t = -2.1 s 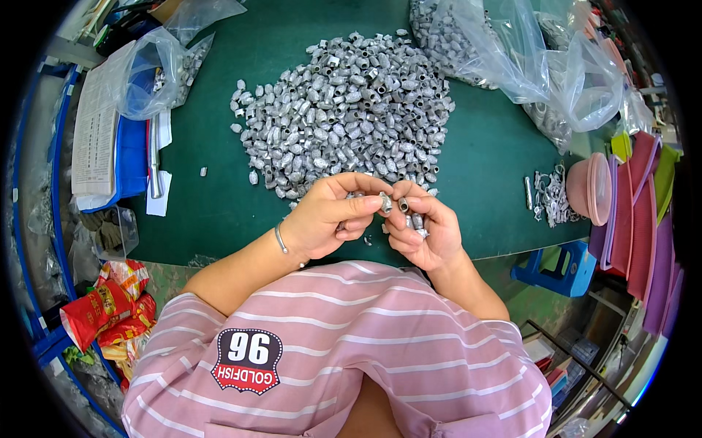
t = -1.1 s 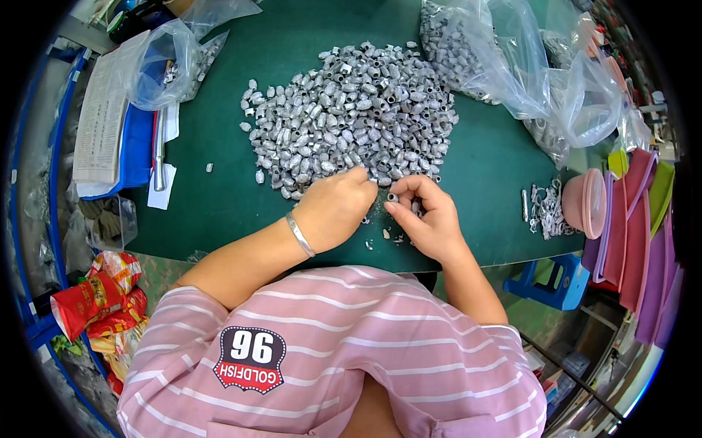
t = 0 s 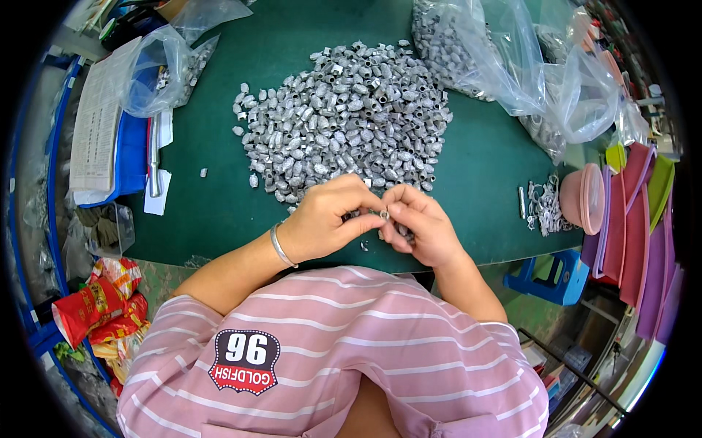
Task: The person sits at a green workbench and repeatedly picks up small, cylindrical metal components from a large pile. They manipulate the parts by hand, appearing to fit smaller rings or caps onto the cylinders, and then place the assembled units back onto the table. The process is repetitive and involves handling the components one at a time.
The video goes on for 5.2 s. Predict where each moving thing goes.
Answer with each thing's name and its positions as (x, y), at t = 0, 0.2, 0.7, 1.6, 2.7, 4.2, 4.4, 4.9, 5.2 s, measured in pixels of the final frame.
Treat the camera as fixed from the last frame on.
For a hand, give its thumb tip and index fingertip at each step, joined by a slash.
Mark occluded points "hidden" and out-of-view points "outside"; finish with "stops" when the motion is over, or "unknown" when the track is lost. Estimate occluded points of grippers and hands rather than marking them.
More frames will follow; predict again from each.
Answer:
handful of grey metal cylinders: (404, 230) (407, 187) (421, 199) hidden (425, 228) (427, 211) (427, 214) (435, 219) (448, 204)
handful of grey metal cylinders: (352, 215) (343, 204) (328, 198) hidden (356, 196) hidden hidden (372, 210) (350, 205)
left hand: (374, 219)/(378, 206) (366, 204)/(365, 193) (357, 200)/(354, 190) (370, 194)/(368, 190) (381, 207)/(389, 188) (382, 197)/(381, 191) (374, 200)/(374, 195) (393, 225)/(392, 216) (380, 202)/(391, 197)
right hand: (394, 204)/(389, 201) (392, 181)/(399, 172) (393, 198)/(398, 189) (438, 184)/(436, 188) (418, 207)/(407, 202) (415, 210)/(426, 201) (408, 212)/(424, 199) (441, 194)/(433, 194) (423, 198)/(428, 197)

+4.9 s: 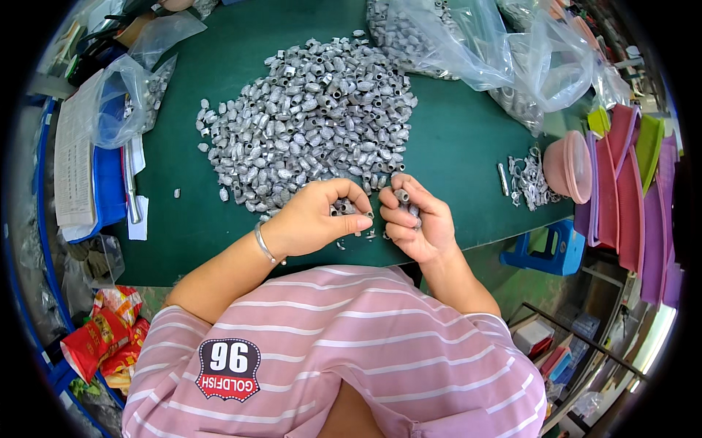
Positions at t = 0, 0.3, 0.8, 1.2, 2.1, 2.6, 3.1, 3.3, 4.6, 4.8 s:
handful of grey metal cylinders: (409, 209) (422, 192) (396, 202) (400, 205) (413, 203) (419, 201) (409, 205) (404, 206) (415, 205) (416, 195)
handful of grey metal cylinders: (342, 208) (318, 207) (327, 208) (316, 195) (343, 195) (357, 195) (329, 200) (324, 204) hidden hidden
left hand: (366, 221)/(364, 212) (348, 200)/(360, 192) (349, 208)/(353, 194) (341, 199)/(349, 188) (362, 197)/(372, 190) (367, 203)/(367, 193) (352, 200)/(357, 194) (343, 194)/(358, 181) (363, 189)/(358, 186) (365, 192)/(360, 190)
right hand: (412, 182)/(404, 183) (395, 189)/(401, 188) (378, 201)/(387, 192) (376, 204)/(383, 195) (391, 190)/(387, 178) (394, 202)/(393, 189) (388, 210)/(384, 198) (396, 201)/(384, 186) (385, 201)/(387, 191) (399, 199)/(396, 185)

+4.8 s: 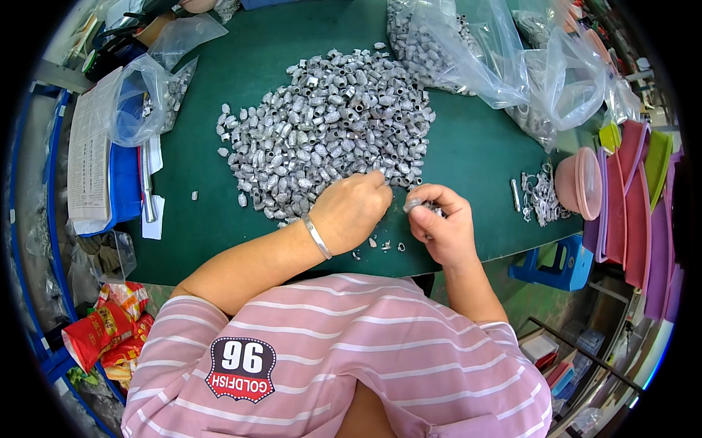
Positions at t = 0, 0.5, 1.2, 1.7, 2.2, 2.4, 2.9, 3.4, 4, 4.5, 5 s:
handful of grey metal cylinders: (433, 209) (440, 217) (410, 206) (402, 217) (458, 143) (479, 112) hidden hidden hidden hidden hidden
handful of grey metal cylinders: hidden (365, 195) (321, 185) (326, 205) hidden hidden hidden hidden hidden hidden hidden
small grey metal cylinder: hidden hidden hidden hidden hidden hidden hidden (351, 215) (352, 230) hidden hidden
left hand: (383, 204)/(378, 202) (389, 202)/(388, 196) (352, 170)/(353, 181) (336, 164)/(340, 173) (400, 203)/(404, 196) (348, 184)/(351, 175) (296, 207)/(298, 202) (333, 238)/(333, 230) (318, 233)/(319, 214) (278, 215)/(285, 208) (316, 230)/(305, 220)
right hand: (416, 213)/(414, 199) (442, 191)/(428, 189) (378, 211)/(384, 199) (401, 185)/(389, 176) (398, 161)/(374, 156) (497, 87)/(482, 80) (428, 94)/(428, 82) (356, 221)/(352, 203) (362, 228)/(350, 216) (374, 214)/(366, 208) (345, 221)/(343, 211)

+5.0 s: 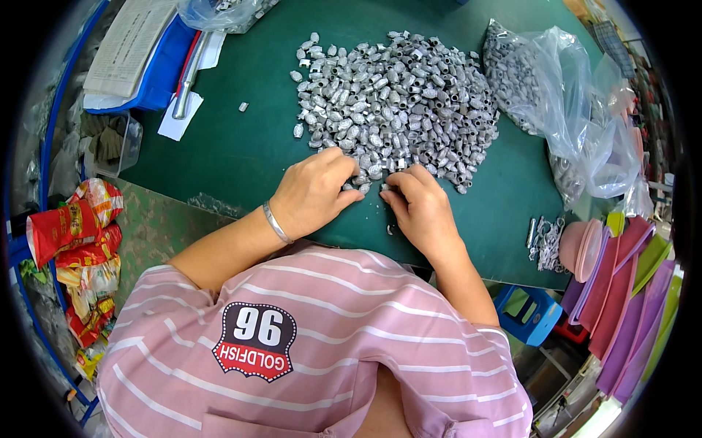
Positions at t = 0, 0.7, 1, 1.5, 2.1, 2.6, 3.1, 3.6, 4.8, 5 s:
handful of grey metal cylinders: hidden hidden (350, 201) (351, 196) (353, 189) (353, 182) (318, 158) hidden hidden hidden
small grey metal cylinder: (386, 187) (407, 186) (408, 190) hidden hidden hidden hidden hidden hidden hidden
left hand: (359, 191)/(354, 177) (373, 185)/(382, 177) (365, 178)/(378, 178) (364, 196)/(363, 184) (370, 205)/(371, 193) (370, 192)/(368, 180) (336, 150)/(343, 134) (367, 176)/(367, 163) (353, 160)/(355, 160) (373, 166)/(376, 158)
right hand: (388, 193)/(392, 183) (419, 186)/(407, 174) (423, 187)/(411, 176) (382, 182)/(381, 167) (412, 174)/(400, 171) (413, 179)/(402, 184) (378, 188)/(387, 177) (384, 197)/(392, 186) (426, 177)/(419, 183) (400, 175)/(398, 168)

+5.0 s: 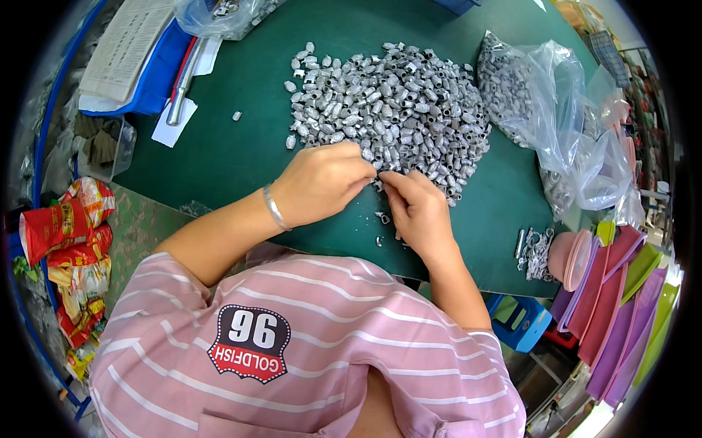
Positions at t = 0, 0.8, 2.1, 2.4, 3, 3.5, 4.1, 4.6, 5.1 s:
handful of grey metal cylinders: (418, 211) (417, 207) (415, 214) (413, 211) (410, 205) (399, 220) (396, 207) (394, 197) (400, 194)
handful of grey metal cylinders: hidden hidden (327, 189) (327, 188) (326, 187) hidden hidden (310, 172) (323, 178)
left hand: (363, 178)/(367, 170) (371, 199)/(371, 184) (343, 159)/(353, 169) (339, 167)/(341, 159) (354, 199)/(355, 186) (354, 186)/(365, 187) (326, 157)/(340, 148) (342, 178)/(346, 168) (349, 186)/(357, 172)
right hand: (390, 187)/(388, 180) (390, 206)/(393, 193) (423, 189)/(412, 194) (375, 181)/(381, 180) (378, 201)/(381, 187) (401, 184)/(383, 181) (369, 181)/(370, 172) (364, 188)/(369, 174) (381, 191)/(380, 179)

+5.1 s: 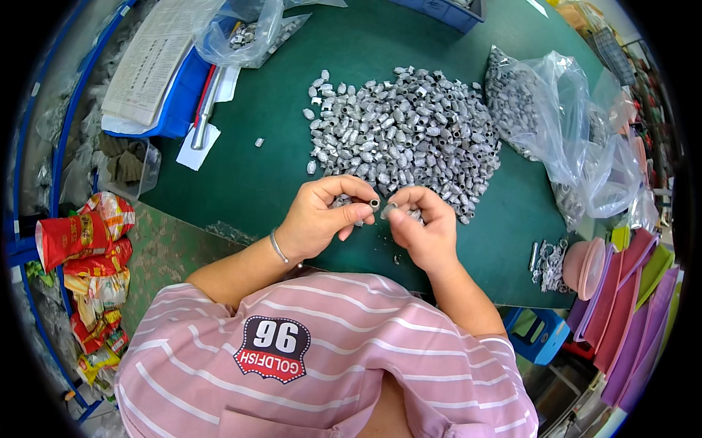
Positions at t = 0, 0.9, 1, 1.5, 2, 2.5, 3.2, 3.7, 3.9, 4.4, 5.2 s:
handful of grey metal cylinders: (415, 215) (412, 225) (412, 225) (416, 220) (421, 215) (425, 209) (416, 204) (410, 200) (408, 224) (406, 228) (404, 234)
handful of grey metal cylinders: (342, 201) (355, 209) (355, 209) (351, 203) (329, 189) (334, 201) (343, 238) (330, 224) (342, 211) (326, 209) (355, 223)
small grey metal cylinder: (388, 210) (387, 212) (387, 212) (406, 163) hidden hidden hidden hidden hidden hidden hidden
left hand: (366, 208)/(374, 195) (376, 208)/(388, 207) (376, 208)/(387, 206) (366, 196)/(378, 189) (353, 201)/(352, 182) (368, 206)/(363, 192) (362, 208)/(368, 221) (351, 200)/(354, 203) (372, 219)/(375, 200) (360, 215)/(352, 200) (374, 232)/(371, 215)
right hand: (397, 212)/(396, 201) (384, 219)/(390, 203) (384, 219)/(390, 204) (418, 151)/(411, 149) (432, 76)/(422, 73) (398, 205)/(396, 190) (389, 206)/(392, 200) (389, 195)/(387, 188) (401, 202)/(388, 199) (390, 203)/(390, 191) (396, 210)/(385, 208)

